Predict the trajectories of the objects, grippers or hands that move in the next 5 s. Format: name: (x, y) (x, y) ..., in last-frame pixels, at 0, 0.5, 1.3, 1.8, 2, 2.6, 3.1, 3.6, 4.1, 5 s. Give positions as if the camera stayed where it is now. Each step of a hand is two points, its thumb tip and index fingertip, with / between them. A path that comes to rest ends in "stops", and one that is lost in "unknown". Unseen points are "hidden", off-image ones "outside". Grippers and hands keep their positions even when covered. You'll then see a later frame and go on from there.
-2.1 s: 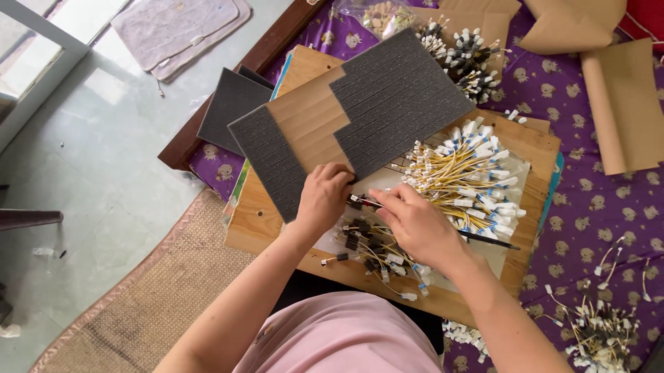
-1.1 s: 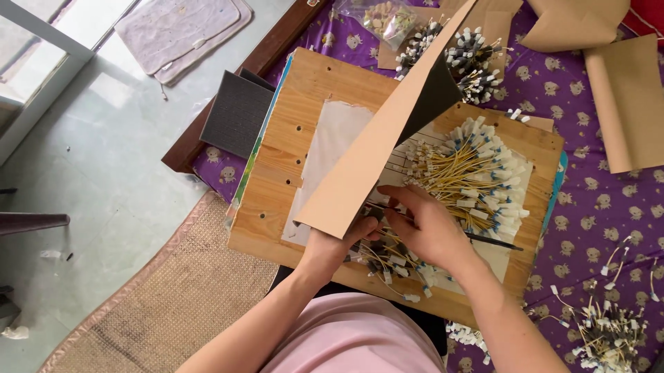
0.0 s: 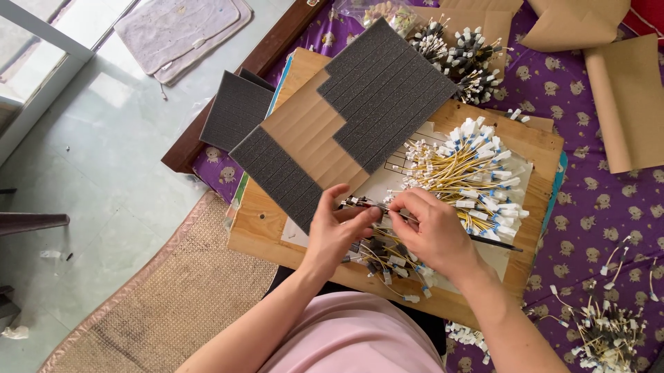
yellow wire with white connectors: (386, 208) (386, 226) (394, 236) hidden hidden hidden hidden hidden hidden hidden
small dark foam piece: (373, 210) (374, 224) (382, 235) hidden hidden hidden hidden hidden hidden hidden
bunch of yellow wires: hidden hidden hidden hidden (449, 169) (478, 171) (443, 200) (406, 211) (408, 210) (412, 209)
yellow wire with white connectors: hidden hidden hidden hidden hidden hidden (399, 192) (373, 206) (378, 209) (381, 209)
small dark foam piece: hidden hidden hidden hidden hidden hidden hidden hidden (351, 140) (375, 226)
left hand: (381, 210)/(348, 187) (354, 202)/(380, 215) (382, 251)/(378, 193) (372, 243)/(377, 231) (353, 229)/(357, 216) (393, 150)/(394, 123) (380, 183)/(384, 174) (354, 199)/(357, 192) (354, 151)/(343, 137) (374, 233)/(374, 231)
right hand: (393, 212)/(389, 210) (394, 227)/(393, 233) (395, 237)/(395, 242) (452, 183)/(447, 175) (443, 182)/(443, 179) (463, 166)/(452, 160) (409, 206)/(407, 208) (383, 215)/(384, 213) (387, 218)/(386, 212) (392, 218)/(386, 211)

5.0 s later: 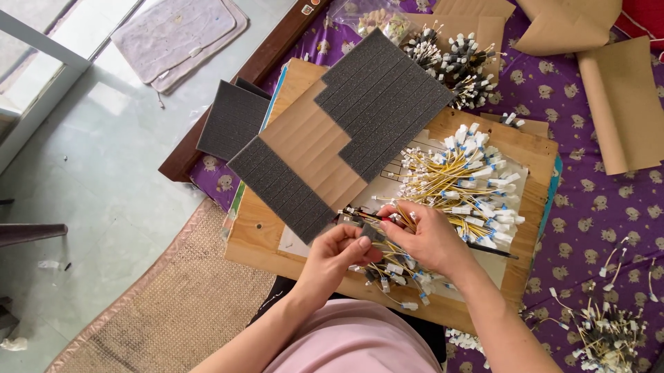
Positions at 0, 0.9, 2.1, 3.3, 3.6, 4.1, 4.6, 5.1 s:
bunch of yellow wires: (406, 217) (416, 219) (416, 236) (418, 212) (405, 216) (411, 222) (403, 221) (403, 224)
yellow wire with white connectors: (375, 217) (383, 217) (379, 244) hidden hidden hidden hidden hidden
small dark foam piece: hidden hidden hidden (357, 136) (379, 136) (332, 171) (370, 231) (370, 221)
left hand: (368, 241)/(368, 238) (363, 235)/(383, 257) (377, 256)/(369, 197) (362, 149)/(354, 135) (392, 216)/(375, 146) (348, 214)/(332, 175) (367, 241)/(360, 233) (370, 225)/(361, 226)
right hand: (386, 226)/(380, 218) (389, 225)/(390, 222) (381, 248)/(384, 246) (407, 226)/(390, 198) (395, 232)/(373, 226) (383, 220)/(378, 215) (384, 226)/(379, 216) (385, 226)/(378, 217)

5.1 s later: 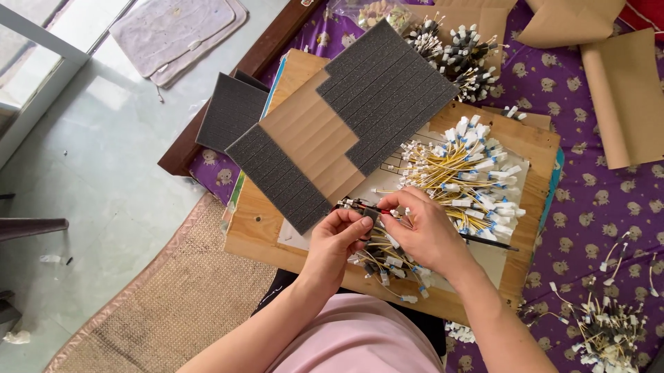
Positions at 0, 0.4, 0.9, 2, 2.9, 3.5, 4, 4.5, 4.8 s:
bunch of yellow wires: (404, 218) (412, 220) (429, 231) (434, 222) (480, 229) (432, 226) (436, 218) (401, 219) (392, 223)
yellow wire with white connectors: (378, 210) (383, 215) (389, 223) (390, 233) hidden hidden hidden hidden hidden
small dark foam piece: hidden hidden hidden hidden hidden hidden (358, 151) (325, 164) (329, 196)
yellow wire with white connectors: hidden hidden hidden hidden hidden hidden (399, 193) (374, 208) (367, 209)
left hand: (370, 219)/(362, 220) (373, 223)/(369, 237) (381, 243)/(382, 215) (380, 229)/(378, 206) (351, 233)/(349, 225) (329, 180)/(327, 182) (364, 168)/(359, 155) (323, 174)/(315, 143) (324, 202)/(323, 189)
right hand: (386, 220)/(379, 211) (391, 215)/(387, 213) (393, 226)/(392, 228) (407, 205)/(381, 208) (456, 210)/(433, 211) (420, 210)/(412, 200) (418, 207)/(400, 196) (387, 214)/(376, 205) (379, 216)/(368, 205)

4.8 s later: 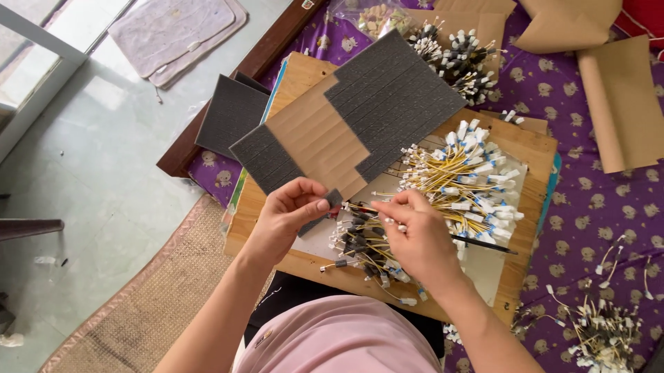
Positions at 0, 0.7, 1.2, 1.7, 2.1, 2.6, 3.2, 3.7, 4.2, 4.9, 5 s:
bunch of yellow wires: (396, 225) (401, 231) (419, 228) (430, 242) (425, 254) (435, 238) (389, 229) (405, 227) (410, 228) stops
small dark foam piece: (333, 198) (372, 219) (377, 218) (377, 230) (374, 231) hidden hidden hidden hidden hidden hidden
yellow wire with white connectors: (371, 211) (379, 214) (387, 216) (389, 231) (387, 236) (374, 237) hidden hidden hidden hidden hidden
small dark foam piece: hidden hidden hidden hidden hidden hidden hidden (366, 167) (370, 156) (374, 218) (375, 217)
left hand: (329, 204)/(328, 191) (373, 221)/(366, 221) (363, 228)/(379, 245) (385, 244)/(375, 192) (352, 205)/(371, 195) (376, 243)/(380, 216) (378, 220)/(375, 220) (361, 180)/(355, 154) (376, 168)/(376, 165) (371, 224)/(368, 220) (371, 222)/(367, 219)
right hand: (383, 218)/(372, 207) (389, 225)/(379, 207) (394, 220)/(390, 219) (393, 235)/(390, 236) (391, 243)/(387, 241) (407, 229)/(387, 225) (384, 229)/(366, 199) (383, 218)/(382, 207) (386, 218)/(385, 210) stops

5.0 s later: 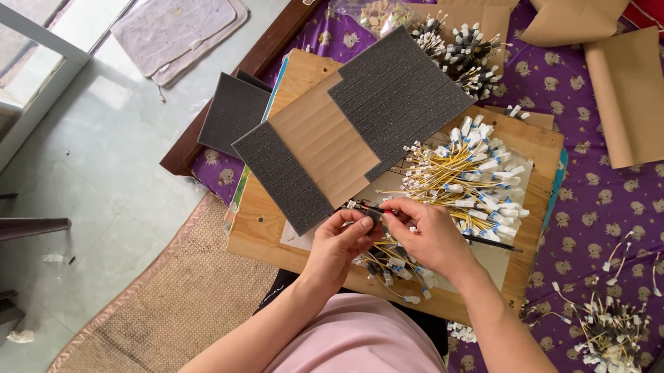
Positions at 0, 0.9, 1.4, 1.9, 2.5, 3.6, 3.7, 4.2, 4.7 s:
bunch of yellow wires: (412, 228) (421, 240) (422, 245) (419, 225) hidden hidden hidden hidden hidden
small dark foam piece: (373, 216) (378, 230) (378, 226) hidden hidden hidden hidden hidden hidden
yellow wire with white connectors: (379, 210) (390, 223) (389, 227) hidden hidden hidden hidden hidden hidden
yellow wire with white connectors: hidden hidden hidden hidden (373, 210) (377, 211) (377, 211) (381, 212) (389, 229)
small dark foam piece: hidden hidden hidden hidden hidden (366, 226) (371, 221) (373, 212) (376, 225)
left hand: (370, 221)/(365, 218) (382, 247)/(389, 209) (367, 220)/(369, 186) (381, 237)/(384, 227) (344, 191)/(348, 200) (363, 234)/(356, 225) (367, 227)/(361, 223) (372, 211)/(363, 216) (350, 202)/(386, 214)
right hand: (387, 220)/(379, 210) (391, 231)/(390, 234) (390, 234)/(387, 236) (400, 219)/(395, 192) (379, 218)/(368, 201) (383, 219)/(376, 209) (385, 219)/(376, 209) (387, 222)/(378, 208) (387, 232)/(391, 235)

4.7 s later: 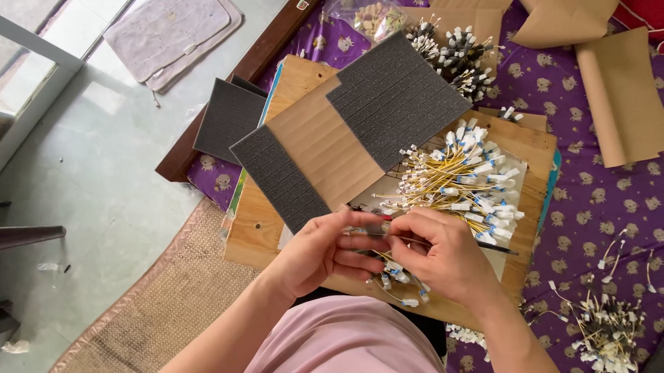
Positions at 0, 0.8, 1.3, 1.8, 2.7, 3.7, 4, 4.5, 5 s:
dark foam sheet on brown backing: (349, 132) (349, 132) (349, 132) (349, 128) (337, 144) stops
bunch of yellow wires: hidden hidden hidden (446, 169) (408, 192) (402, 202) (401, 206) (400, 209) (403, 212)
small dark foam piece: hidden hidden hidden hidden (317, 97) (333, 177) (328, 191) (371, 220) (370, 220)
left hand: (348, 209)/(384, 220) (367, 238)/(365, 195) (378, 244)/(384, 235) (349, 200)/(350, 165) (328, 123)/(312, 110) (352, 201)/(328, 173) (339, 206)/(322, 193) (374, 227)/(364, 230) (370, 222)/(356, 221)
right hand: (386, 238)/(389, 241) (389, 240)/(393, 248) (441, 194)/(436, 189) (447, 175)/(447, 172) (397, 202)/(395, 194) (378, 216)/(381, 208) (380, 219)/(382, 212) (385, 227)/(382, 215) (387, 221)/(389, 217)

